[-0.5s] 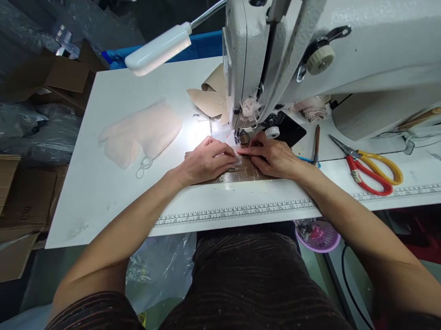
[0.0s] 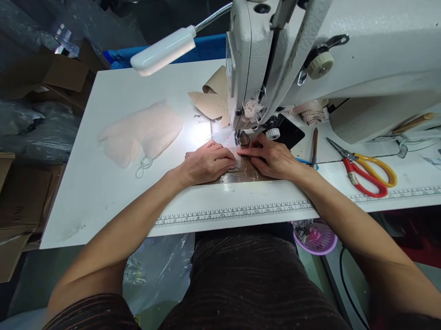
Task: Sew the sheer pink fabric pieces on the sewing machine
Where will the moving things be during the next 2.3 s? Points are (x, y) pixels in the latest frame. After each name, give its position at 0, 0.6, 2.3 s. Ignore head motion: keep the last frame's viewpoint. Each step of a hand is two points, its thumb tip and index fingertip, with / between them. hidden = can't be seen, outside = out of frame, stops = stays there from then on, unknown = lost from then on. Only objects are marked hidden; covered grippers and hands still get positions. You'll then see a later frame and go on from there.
sheer pink fabric piece: (228, 146) (228, 143) (225, 134)
left hand: (232, 166)/(232, 167) (232, 173)/(234, 166) (230, 162)/(233, 142)
right hand: (252, 157)/(237, 153) (248, 159)/(237, 150) (251, 146)/(250, 140)

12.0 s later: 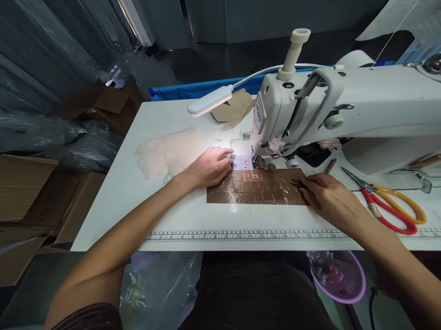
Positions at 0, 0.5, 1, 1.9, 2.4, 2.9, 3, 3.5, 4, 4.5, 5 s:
sheer pink fabric piece: (231, 147) (233, 172) (232, 181) (240, 192) (246, 194) (249, 195) (244, 196) (211, 148) stops
beige fabric pieces: (233, 108) (230, 133) (226, 138) (225, 151) (225, 147) stops
blue thread snips: (303, 187) (294, 188) (258, 177) (248, 180) (280, 178) (314, 172) stops
left hand: (229, 168)/(230, 168) (239, 184)/(238, 184) (237, 189)/(239, 188) (247, 212)/(240, 206) (241, 203)/(238, 200) (253, 195)/(248, 196) (247, 187)/(242, 187) (202, 134)/(196, 128) (205, 131)/(195, 124) (200, 131)/(192, 125) (198, 132)/(189, 126)
right hand: (303, 188)/(301, 185) (289, 171)/(287, 185) (260, 178)/(259, 170) (244, 177)/(257, 187) (264, 176)/(275, 182) (253, 200)/(246, 185) (248, 193)/(242, 184) (221, 134)/(221, 132) (226, 129)/(226, 134) stops

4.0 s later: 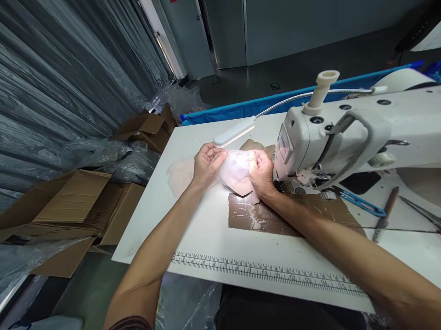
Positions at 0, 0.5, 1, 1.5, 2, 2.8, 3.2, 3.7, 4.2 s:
sheer pink fabric piece: (237, 170) (235, 169) (236, 170) (233, 170) (232, 171) (232, 170) (231, 164) (232, 158) (234, 160)
left hand: (229, 155)/(220, 147) (225, 154)/(217, 149) (223, 155)/(214, 150) (218, 160)/(221, 155) (221, 166)/(218, 170) (219, 164)/(219, 163) (218, 157)/(218, 152) (215, 156)/(215, 153) (220, 155)/(215, 152)

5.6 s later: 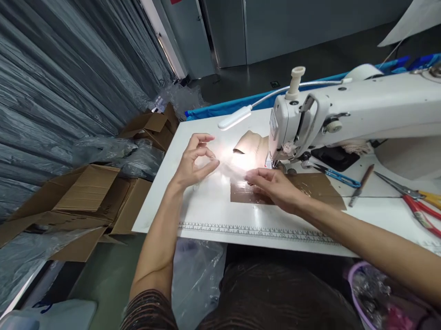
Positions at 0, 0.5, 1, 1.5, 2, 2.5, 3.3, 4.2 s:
sheer pink fabric piece: (233, 162) (259, 190) (247, 187) (250, 186) (258, 189) stops
left hand: (221, 161)/(215, 164) (246, 178)/(241, 179) (248, 167)/(249, 169) (255, 169)/(256, 166) (254, 168)/(253, 168) (253, 168)/(252, 169) (259, 171)/(255, 175) (258, 176)/(260, 167)
right hand: (245, 175)/(248, 182) (277, 188)/(280, 191) (317, 157)/(301, 172) (315, 159)/(297, 169) (344, 111)/(329, 141) (346, 131)/(318, 159) (336, 142)/(320, 158) outside/(365, 136)

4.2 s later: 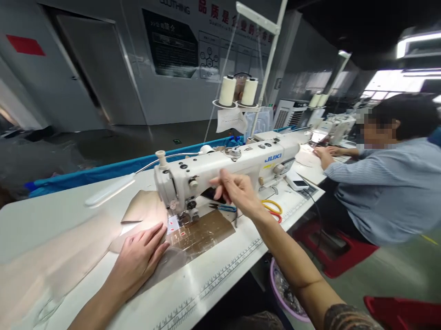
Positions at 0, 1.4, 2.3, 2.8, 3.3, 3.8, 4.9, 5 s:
right hand: (224, 167)/(217, 188) (243, 152)/(241, 154) (244, 154)/(241, 157) (243, 153)/(241, 155) (245, 153)/(241, 156) (236, 155)/(235, 162) (233, 152)/(232, 156) (228, 153)/(226, 156)

